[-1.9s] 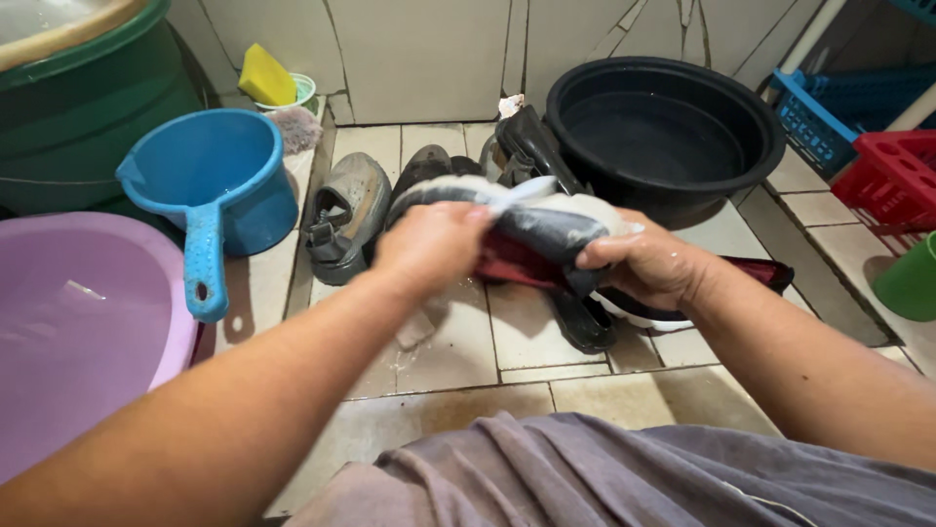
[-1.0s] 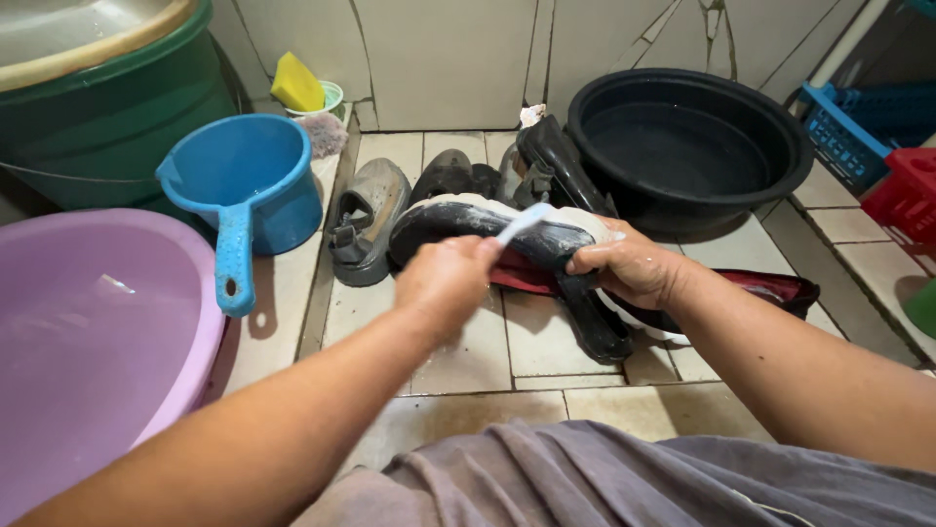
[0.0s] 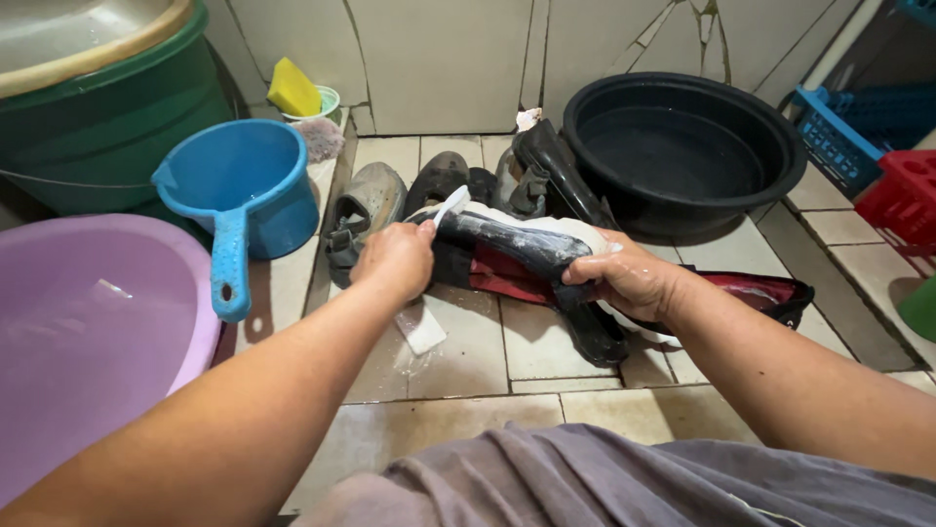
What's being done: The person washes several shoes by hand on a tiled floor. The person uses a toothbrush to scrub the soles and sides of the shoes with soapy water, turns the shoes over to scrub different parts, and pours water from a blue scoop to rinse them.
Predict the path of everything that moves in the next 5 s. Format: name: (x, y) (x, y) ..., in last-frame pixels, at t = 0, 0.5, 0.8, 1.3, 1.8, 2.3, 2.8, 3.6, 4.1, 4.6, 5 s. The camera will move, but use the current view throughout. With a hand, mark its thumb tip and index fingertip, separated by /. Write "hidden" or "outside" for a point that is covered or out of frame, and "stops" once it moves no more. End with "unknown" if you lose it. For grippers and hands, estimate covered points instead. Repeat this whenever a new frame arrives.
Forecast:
white toothbrush: (431, 225) (498, 235) (433, 236) (435, 247) (479, 250) (503, 266) (445, 270) (493, 254) (457, 245) (445, 235) (537, 279)
left hand: (432, 221)/(429, 240) (492, 240)/(487, 268) (429, 235)/(427, 256) (434, 245)/(428, 262) (481, 249)/(474, 266) (500, 265)/(487, 287) (442, 267)/(446, 287) (486, 255)/(483, 273) (457, 243)/(452, 261) (449, 235)/(436, 255) (531, 280)/(522, 303)
right hand: (570, 279)/(539, 237) (568, 277)/(546, 240) (566, 277)/(544, 244) (561, 269)/(547, 261) (555, 266)/(543, 272) (561, 259)/(542, 257) (578, 226)/(542, 243) (574, 239)/(539, 272) (576, 246)/(544, 269) (575, 252)/(546, 268) (585, 258)/(550, 269)

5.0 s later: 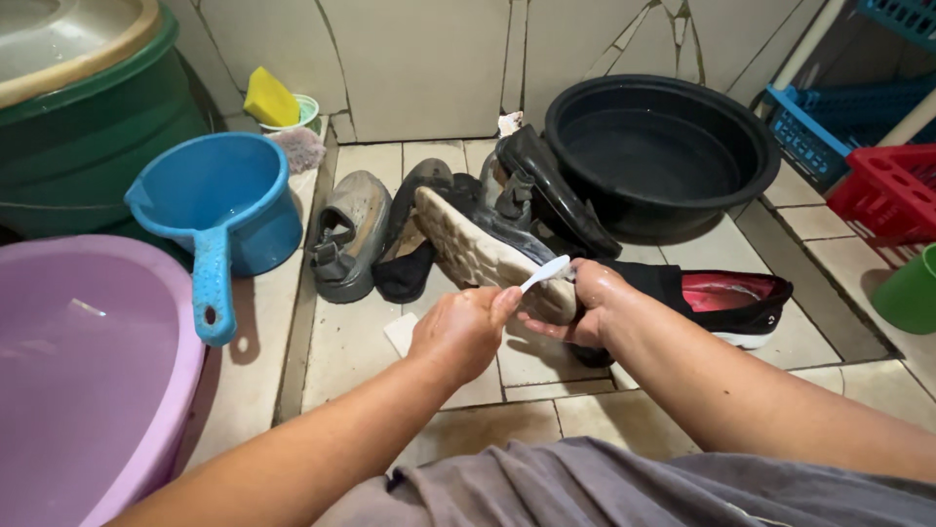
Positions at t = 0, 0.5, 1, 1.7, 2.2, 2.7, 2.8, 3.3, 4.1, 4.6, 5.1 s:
black slip-on shoe with white sole and red lining: (494, 252) (506, 260) (506, 257) (509, 261) (512, 272) (513, 275) (515, 275) (510, 271) (509, 278) (509, 296) (505, 304)
white toothbrush: (519, 290) (473, 270) (466, 258) (510, 276) (410, 239) (416, 246) (420, 245) (401, 247) (452, 270) (410, 279) (410, 285)
left hand: (514, 291)/(506, 313) (472, 270)/(465, 293) (467, 256)/(454, 281) (509, 277)/(493, 300) (411, 237)/(392, 260) (415, 242)/(399, 265) (421, 245)/(408, 271) (400, 242)/(384, 268) (449, 269)/(439, 290) (412, 276)/(396, 299) (411, 282)/(390, 306)
right hand: (566, 266)/(532, 277) (563, 283)/(527, 285) (576, 270)/(535, 277) (585, 260)/(561, 275) (584, 271)/(564, 284) (587, 272)/(566, 281) (586, 272)/(566, 282) (592, 275)/(571, 278) (586, 275)/(577, 281) (586, 280)/(576, 274) (579, 317)/(571, 293)

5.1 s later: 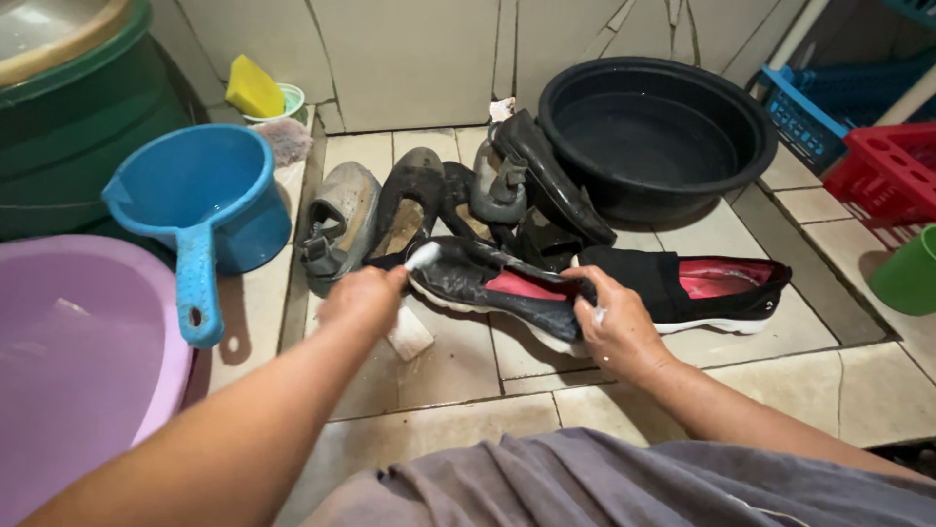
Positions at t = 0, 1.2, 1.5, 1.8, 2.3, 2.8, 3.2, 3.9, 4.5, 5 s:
black slip-on shoe with white sole and red lining: (500, 288) (493, 302) (483, 304) (481, 301) (513, 259) (521, 282) (526, 285) (531, 283) (541, 293) (533, 280)
white toothbrush: (402, 271) (411, 245) (391, 240) (385, 222) (442, 234) (442, 254) (416, 233) (464, 279) (426, 251) (426, 240)
left hand: (404, 268)/(383, 292) (428, 258)/(405, 253) (418, 250)/(396, 252) (412, 235)/(390, 229) (445, 233)/(432, 250) (448, 255)/(434, 270) (420, 233)/(408, 245) (467, 278)/(451, 281) (437, 262)/(423, 253) (435, 244)/(419, 251)
right hand: (576, 300)/(567, 276) (492, 276)/(486, 308) (484, 277)/(478, 292) (500, 260)/(510, 244) (510, 231)/(507, 233) (512, 250)/(507, 258) (513, 256)/(510, 265) (507, 239)/(515, 257) (508, 253)/(519, 259) (520, 227)/(516, 260)

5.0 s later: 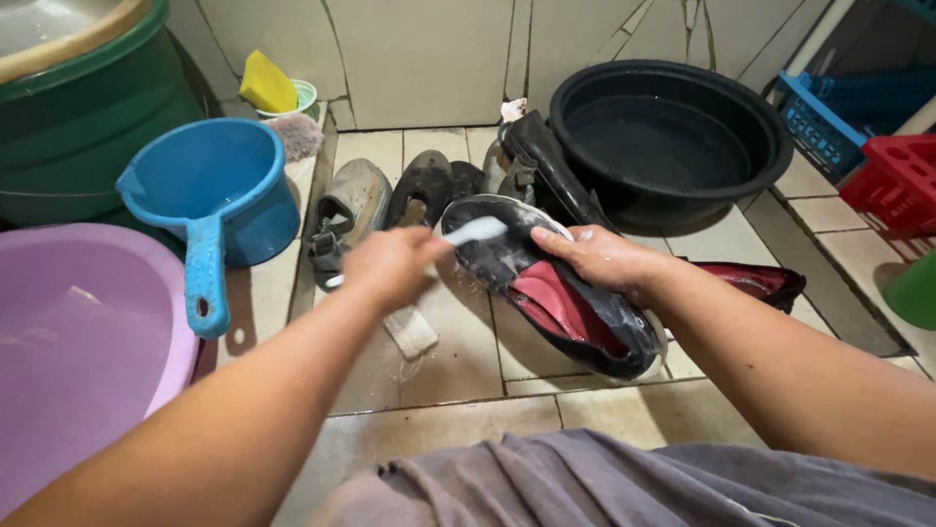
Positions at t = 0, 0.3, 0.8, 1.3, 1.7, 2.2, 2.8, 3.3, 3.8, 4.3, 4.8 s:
black slip-on shoe with white sole and red lining: (547, 285) (547, 282) (552, 286) (547, 285) (545, 299) (544, 304) (539, 297) (537, 288) (539, 282) (534, 278) (542, 276)
white toothbrush: (440, 243) (481, 257) (482, 270) (474, 255) (438, 231) (437, 236) (426, 235) (430, 218) (445, 214) (428, 211) (448, 217)
left hand: (449, 248)/(433, 255) (484, 257)/(472, 269) (483, 269)/(467, 279) (480, 253)/(465, 264) (444, 225)/(431, 240) (445, 232)/(427, 250) (439, 230)/(424, 266) (432, 218)/(432, 257) (449, 213)/(447, 236) (428, 209)/(428, 236) (455, 216)/(446, 235)
right hand: (535, 232)/(530, 265) (535, 243)/(530, 262) (541, 253)/(534, 268) (538, 255)/(534, 271) (537, 273)/(546, 272) (538, 278)/(561, 258) (539, 272)/(557, 248) (542, 267)/(560, 247) (542, 259)/(559, 240) (536, 253)/(552, 240) (538, 247)/(537, 250)

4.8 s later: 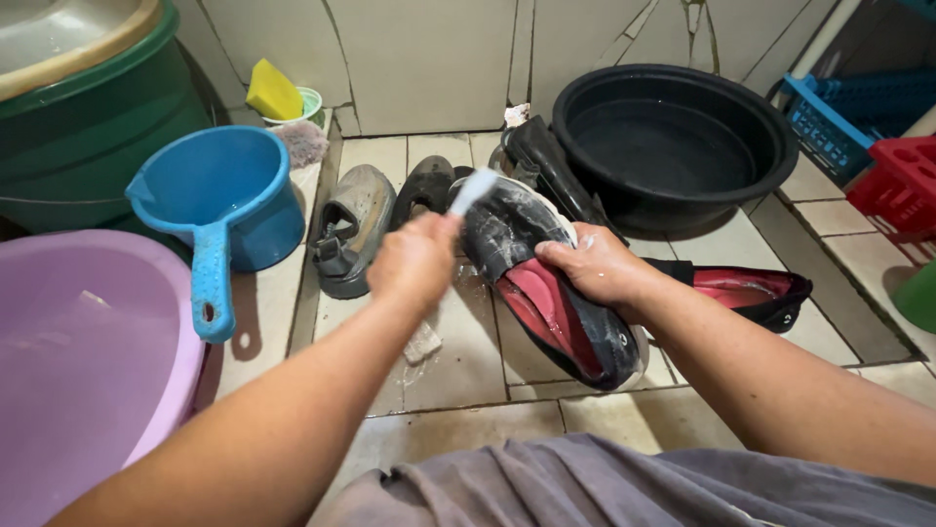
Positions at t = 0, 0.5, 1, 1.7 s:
white toothbrush: (450, 218) (492, 231) (479, 263) (451, 239)
left hand: (458, 218)/(448, 237) (498, 232)/(481, 250) (483, 263)/(462, 279) (458, 238)/(444, 253)

